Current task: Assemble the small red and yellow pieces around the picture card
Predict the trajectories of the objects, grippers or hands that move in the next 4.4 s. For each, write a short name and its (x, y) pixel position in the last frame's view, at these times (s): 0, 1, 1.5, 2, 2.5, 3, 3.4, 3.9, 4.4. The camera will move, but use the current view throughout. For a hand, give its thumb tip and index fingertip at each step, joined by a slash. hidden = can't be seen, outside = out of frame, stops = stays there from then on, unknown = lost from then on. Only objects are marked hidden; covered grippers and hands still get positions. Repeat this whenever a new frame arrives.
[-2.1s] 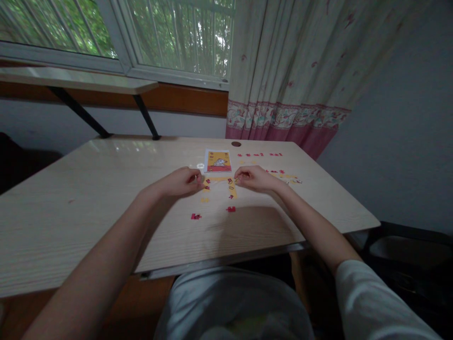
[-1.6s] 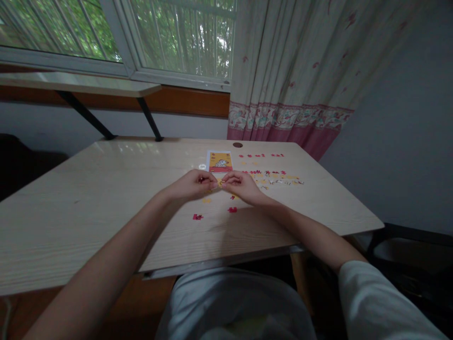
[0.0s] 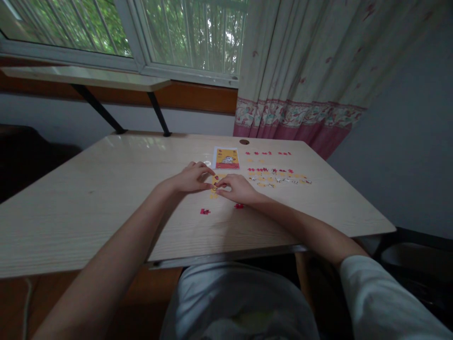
right hand: (217, 191)/(216, 188) (218, 192)/(217, 190) (218, 191)/(217, 188) (218, 191)/(217, 191) stops

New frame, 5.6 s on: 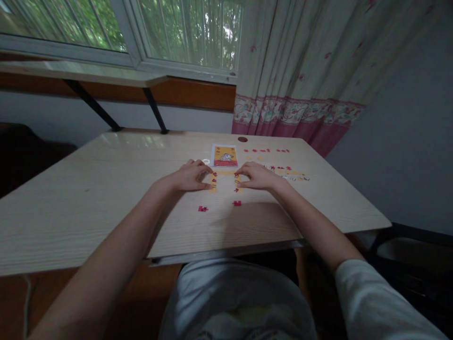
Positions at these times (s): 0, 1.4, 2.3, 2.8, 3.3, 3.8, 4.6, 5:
yellow puzzle piece: (247, 159) (247, 159) (248, 159) (247, 156) (233, 156) (218, 172) (215, 181) (212, 191)
left hand: (211, 188)/(212, 174) (207, 176)/(208, 169) (208, 176)/(210, 169) (209, 177)/(210, 170) (215, 169)/(216, 172) (217, 175)/(215, 180) (205, 181)/(209, 182) (201, 185)/(208, 188)
right hand: (237, 186)/(235, 174) (248, 160)/(249, 159) (247, 162)/(249, 161) (248, 162)/(247, 159) (232, 159)/(231, 157) (221, 174)/(220, 170) (219, 184)/(220, 180) (214, 194)/(215, 191)

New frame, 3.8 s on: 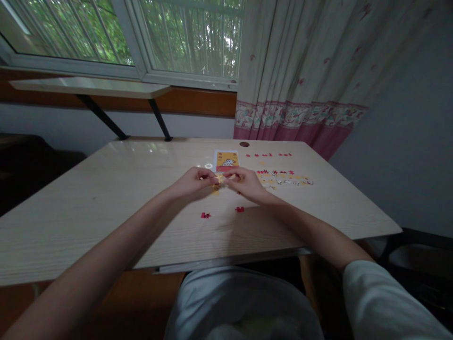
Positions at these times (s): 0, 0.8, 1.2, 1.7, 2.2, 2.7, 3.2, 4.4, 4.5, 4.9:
yellow puzzle piece: (220, 178) (217, 187) (215, 197) stops
red puzzle piece: (248, 156) (248, 156) (248, 156) (248, 156) (248, 156) (248, 156) (248, 156) (249, 159) (249, 159) (241, 169)
left hand: (220, 181)/(217, 186) (208, 187)/(212, 188) (205, 191)/(211, 194) (205, 192)/(213, 195) (204, 194)/(212, 196) (205, 194)/(212, 193) (203, 193)/(211, 192) (204, 193)/(210, 192) (204, 193)/(210, 192) (204, 207)/(196, 199)
right hand: (223, 180)/(222, 176) (222, 190)/(223, 185) (217, 200)/(218, 196) (217, 200)/(215, 197) (217, 202)/(216, 198) (246, 162)/(242, 163) (249, 158)/(248, 158) (249, 163)/(250, 162) (249, 162)/(249, 161) (242, 173)/(239, 170)

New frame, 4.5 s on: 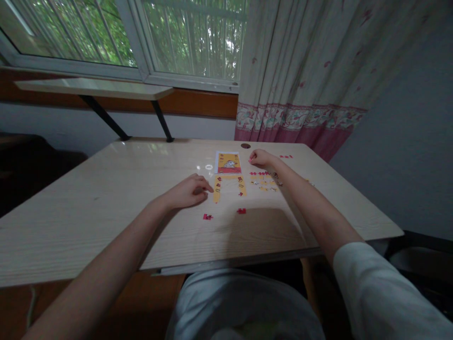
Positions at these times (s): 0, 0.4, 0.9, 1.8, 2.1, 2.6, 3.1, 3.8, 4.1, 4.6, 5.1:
red puzzle piece: (251, 161) (244, 171) (225, 211) (225, 212) (225, 212) (226, 212) (222, 198) (221, 196) (223, 195) (225, 194) (226, 193)
red puzzle piece with dark markings: (207, 217) (207, 217) (212, 214) stops
left hand: (206, 194)/(212, 194) (206, 209)/(199, 200) (213, 215)/(206, 204) (211, 211)/(204, 205) (212, 212)/(205, 205) (213, 212)/(205, 206) (221, 201)/(219, 204) (220, 197)/(218, 202) (215, 201)/(212, 201) (214, 210)/(209, 203) (214, 208)/(209, 202)
right hand: (251, 164)/(251, 162) (244, 175)/(241, 172) (226, 215)/(225, 209) (227, 215)/(226, 211) (228, 214)/(226, 212) (229, 214)/(228, 211) (222, 202)/(223, 195) (222, 201)/(222, 194) (224, 199)/(225, 193) (226, 197)/(228, 192) (227, 196)/(230, 193)

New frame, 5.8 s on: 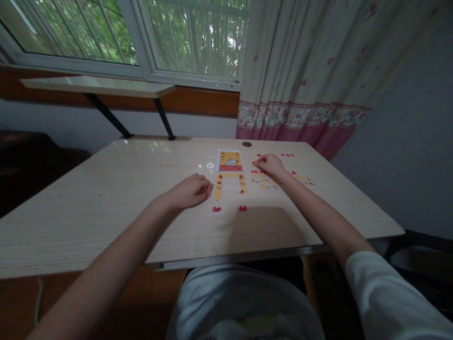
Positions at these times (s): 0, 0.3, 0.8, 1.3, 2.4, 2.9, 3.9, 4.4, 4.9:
yellow puzzle piece: (265, 163) (265, 163) (265, 163) (265, 163) hidden (253, 167) (238, 179) (246, 195) (245, 196)
left hand: (210, 193)/(208, 195) (210, 193)/(209, 195) (210, 192)/(208, 195) (211, 190)/(208, 194) (212, 191)/(210, 195) (229, 182)/(227, 185) (236, 182)/(232, 186) (215, 185)/(218, 179) (216, 187)/(219, 179)
right hand: (255, 163)/(258, 164) (256, 165)/(257, 164) (289, 163)/(289, 164) (302, 166)/(301, 166) unknown

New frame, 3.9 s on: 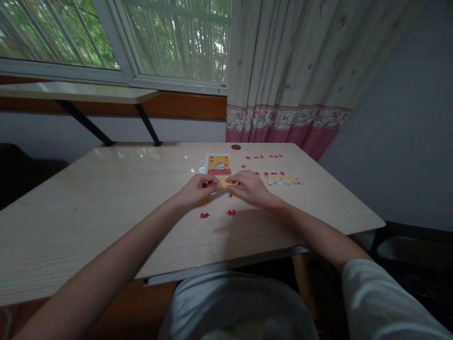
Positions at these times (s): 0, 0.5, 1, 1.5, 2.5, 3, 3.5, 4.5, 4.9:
yellow puzzle piece: (224, 183) (234, 199) stops
left hand: (222, 187)/(220, 191) (203, 191)/(206, 184) (204, 193)/(207, 185) (204, 193)/(207, 185) (206, 195)/(208, 182) (205, 192)/(206, 182) stops
right hand: (227, 188)/(225, 183) (236, 201)/(236, 198) (236, 203)/(233, 199) (235, 201)/(237, 202) (230, 194)/(230, 187) (268, 168)/(268, 170) (300, 175)/(299, 177) (291, 173)/(295, 176) (282, 165)/(281, 164)

